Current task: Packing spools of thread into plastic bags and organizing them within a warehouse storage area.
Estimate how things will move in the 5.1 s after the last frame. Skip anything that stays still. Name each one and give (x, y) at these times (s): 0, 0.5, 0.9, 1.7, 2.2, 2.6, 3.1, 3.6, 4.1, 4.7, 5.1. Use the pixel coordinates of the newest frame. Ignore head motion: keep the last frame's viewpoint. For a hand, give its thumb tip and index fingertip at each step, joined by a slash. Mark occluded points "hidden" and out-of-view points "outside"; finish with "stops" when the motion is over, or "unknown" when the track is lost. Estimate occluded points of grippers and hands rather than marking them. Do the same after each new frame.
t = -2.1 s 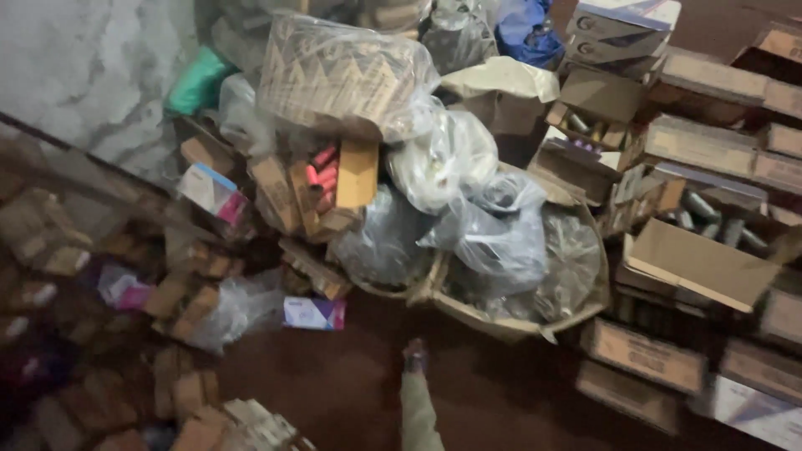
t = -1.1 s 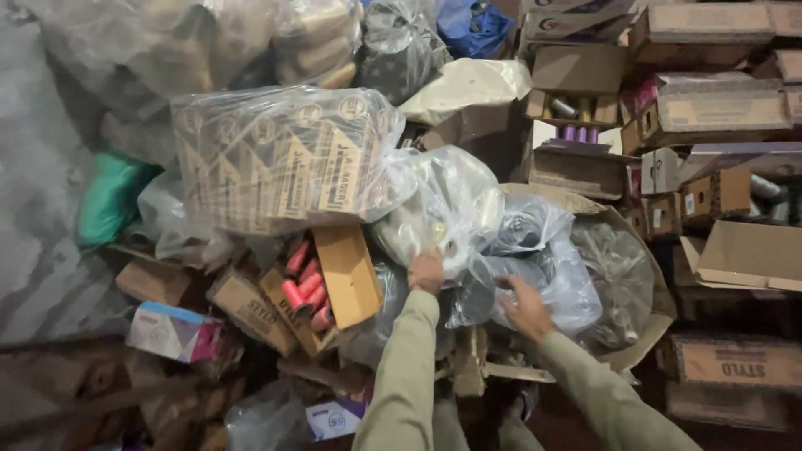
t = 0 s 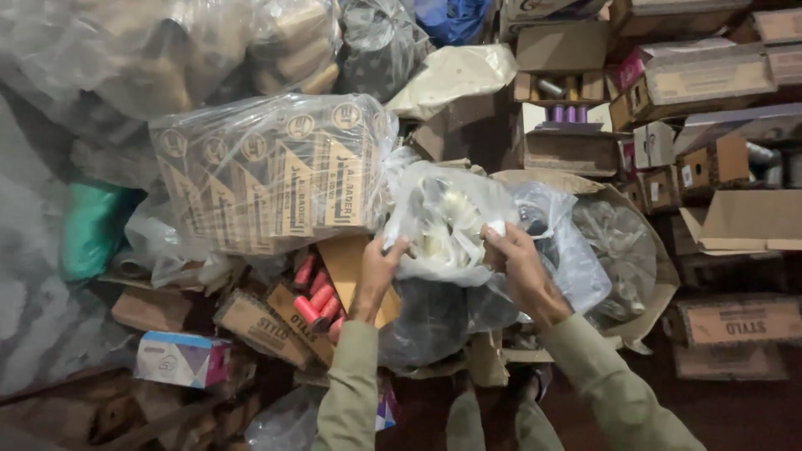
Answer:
white plastic bag of thread spools: (447, 225) (457, 227) (464, 238) (517, 261) (656, 383) (744, 393) (713, 325) (795, 338) (770, 327) (749, 334) (719, 329)
pale gold thread spool: hidden hidden hidden hidden hidden hidden hidden hidden (783, 340) (770, 363) (713, 363)
left hand: (421, 240)/(409, 237) (439, 239)/(428, 239) (415, 244)/(414, 246) (436, 250)/(451, 263) (591, 314)/(605, 323) (700, 313)/(707, 324) (716, 303)/(676, 288) outside (797, 271)/(743, 259) (748, 291)/(720, 254) (715, 330)/(731, 310)
right hand: (488, 229)/(484, 236) (499, 259)/(497, 265) (515, 260)/(520, 264) (619, 269)/(637, 287) outside outside outside outside outside outside outside

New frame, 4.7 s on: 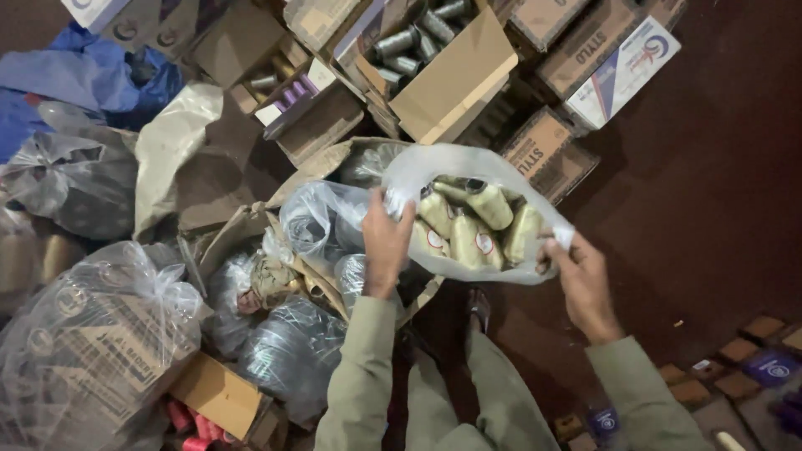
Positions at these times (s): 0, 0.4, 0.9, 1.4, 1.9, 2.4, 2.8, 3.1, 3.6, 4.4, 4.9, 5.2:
pale gold thread spool: (474, 241) (482, 244) (483, 242) (471, 251) (524, 275) (475, 288) (481, 329) (487, 338) (508, 307) (447, 319) (435, 341) (437, 326)
left hand: (414, 204)/(385, 186) (469, 214)/(462, 195) (495, 222)/(471, 230) (450, 208)/(455, 200) (458, 239)/(487, 223) (447, 252)/(480, 253) (448, 302)/(487, 295) (455, 301)/(497, 307) (462, 293)/(468, 265) (439, 293)/(432, 275) (412, 319)/(431, 303) (413, 305)/(440, 294)
right hand: (548, 242)/(540, 236) (528, 261)/(551, 234) (544, 261)/(572, 232) (471, 259)/(484, 221) (543, 268)/(504, 257) (493, 312)/(499, 270) (450, 351)/(491, 286) (459, 353)/(493, 293) (506, 325)/(481, 294) (477, 247)/(473, 240) (439, 202)/(447, 174) (476, 223)/(511, 203)

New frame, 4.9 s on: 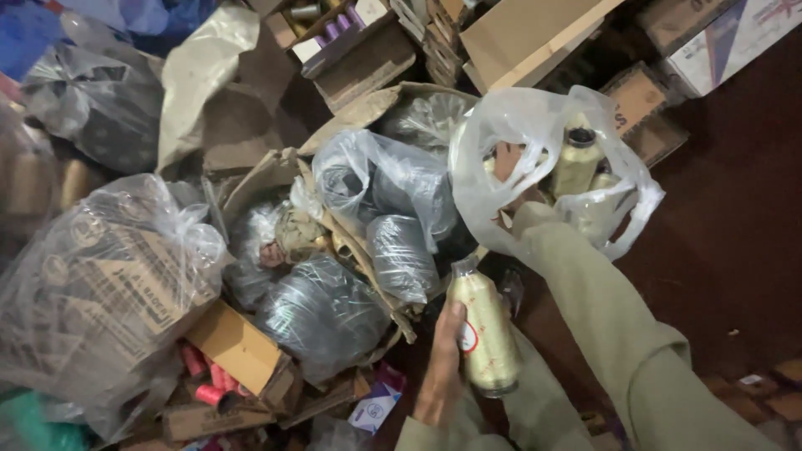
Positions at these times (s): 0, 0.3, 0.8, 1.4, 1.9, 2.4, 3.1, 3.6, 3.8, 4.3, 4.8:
white plastic bag of thread spools: (551, 173) (551, 173) (551, 173) (551, 173) (548, 167) (551, 173) (570, 188) (569, 180) (559, 176) (572, 194) (563, 189)
pale gold thread spool: (484, 330) (490, 314) (514, 319) (579, 328) (610, 210) hidden hidden hidden hidden hidden hidden
pale gold thread spool: hidden (567, 187) (590, 299) (657, 346) (695, 256) (584, 180) hidden hidden hidden hidden hidden
left hand: (460, 302)/(479, 285) (464, 285)/(494, 276) (499, 269)/(523, 286) (579, 299)/(577, 268) (611, 181)/(522, 142) (533, 152)/(526, 166) (501, 169)/(499, 170) (538, 206)/(538, 175) (554, 207)/(551, 180) (529, 190)/(535, 165) (534, 186)/(532, 162)
right hand: (488, 170)/(502, 139) (541, 197)/(585, 178) (639, 321)/(577, 313) (630, 349)/(595, 305) (621, 293)/(612, 249) (583, 198)/(589, 168) (613, 251)/(622, 236) (551, 174)/(538, 163) (569, 184)/(558, 165) (617, 238)/(643, 241) (595, 232)/(611, 232)

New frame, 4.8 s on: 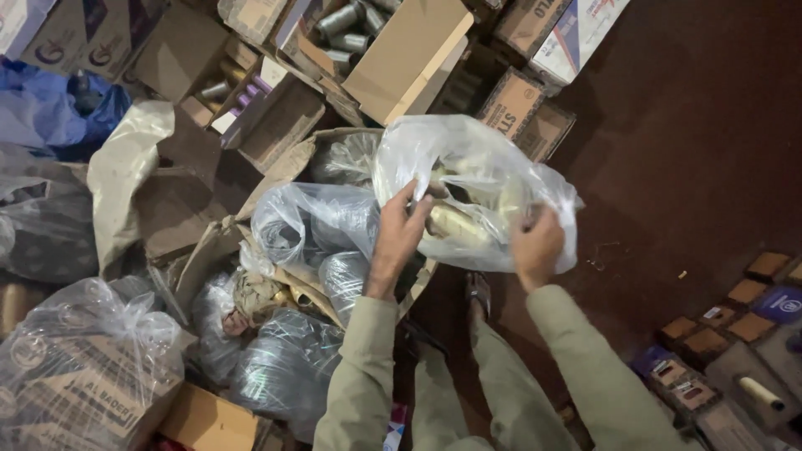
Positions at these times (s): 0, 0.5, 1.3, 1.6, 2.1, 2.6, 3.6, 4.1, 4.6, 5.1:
white plastic bag of thread spools: (474, 193) (475, 191) (472, 191) (470, 197) (467, 195) (471, 199) (464, 205) (444, 190) (447, 202) (454, 191)
left hand: (432, 200)/(429, 180) (431, 198)/(433, 185) (468, 203)/(452, 212) (439, 211)/(441, 218) (490, 190)/(493, 186) (471, 237)/(477, 222) (418, 159)/(409, 159) (387, 129)/(384, 132) (380, 163)/(375, 165) (445, 176)/(446, 183)
right hand: (513, 222)/(528, 218) (467, 207)/(467, 205) (457, 218)/(449, 193) (501, 186)/(500, 181) (478, 188)/(473, 190) (472, 214)/(464, 206) (464, 249)/(463, 248) (466, 245)/(465, 244) (491, 235)/(489, 233) (452, 197)/(459, 171)

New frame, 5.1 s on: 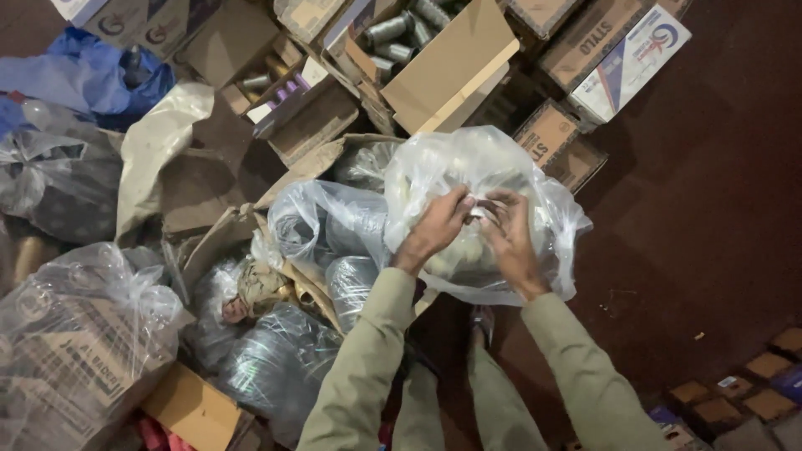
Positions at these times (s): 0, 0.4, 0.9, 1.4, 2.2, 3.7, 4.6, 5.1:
white plastic bag of thread spools: (482, 215) (486, 215) (483, 218) (485, 215) (485, 212) (467, 210) stops
left hand: (475, 199)/(475, 206) (458, 184)/(447, 180) (492, 197)/(489, 191) (467, 224)/(465, 218) (476, 214)/(470, 213) (493, 235)/(476, 240) (491, 244)/(497, 242) (492, 222)/(493, 207)
right hand: (481, 221)/(492, 196) (461, 225)/(463, 216) (468, 211)/(461, 214) (467, 209)/(463, 202) (479, 220)/(482, 207) (507, 271)/(490, 246) (481, 218)/(474, 202) (494, 206)/(489, 220)

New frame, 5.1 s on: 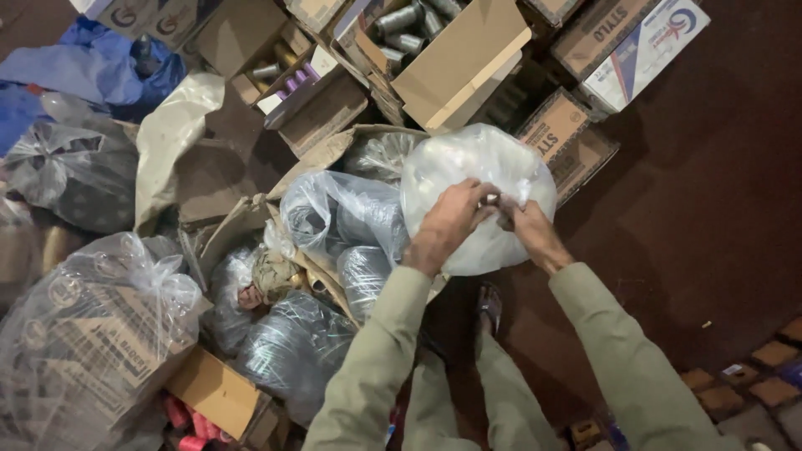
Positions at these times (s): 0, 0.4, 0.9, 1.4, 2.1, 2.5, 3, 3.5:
left hand: (498, 211)/(499, 197) (499, 230)/(502, 219) (507, 184)/(504, 182) (505, 188)/(496, 182) (461, 153)/(453, 154) (487, 195)/(471, 193) (485, 203)/(474, 194) (486, 193)/(482, 189)
right hand: (501, 195)/(495, 209) (486, 199)/(492, 207) (504, 218)/(494, 212) (498, 224)/(489, 218) (492, 271)/(488, 271) (510, 202)/(512, 195) (478, 201)/(484, 193) (491, 199)/(495, 191)

